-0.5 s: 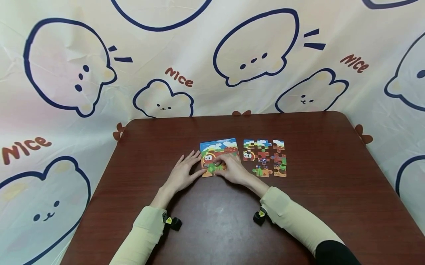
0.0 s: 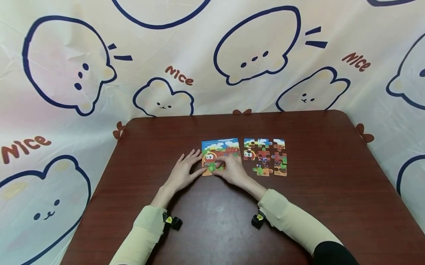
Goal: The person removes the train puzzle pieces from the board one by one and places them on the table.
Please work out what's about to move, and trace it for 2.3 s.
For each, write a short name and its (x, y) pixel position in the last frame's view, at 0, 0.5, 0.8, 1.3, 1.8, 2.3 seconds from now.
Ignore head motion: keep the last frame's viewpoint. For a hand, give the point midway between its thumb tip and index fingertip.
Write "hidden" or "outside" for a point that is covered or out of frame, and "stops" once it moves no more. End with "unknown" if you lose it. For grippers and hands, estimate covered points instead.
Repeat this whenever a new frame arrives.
green cactus puzzle piece: (211, 169) (211, 169) (211, 168) (211, 167) (224, 166) (241, 168)
right hand: (208, 168) (208, 167) (208, 166) (210, 165) (224, 164) (240, 167)

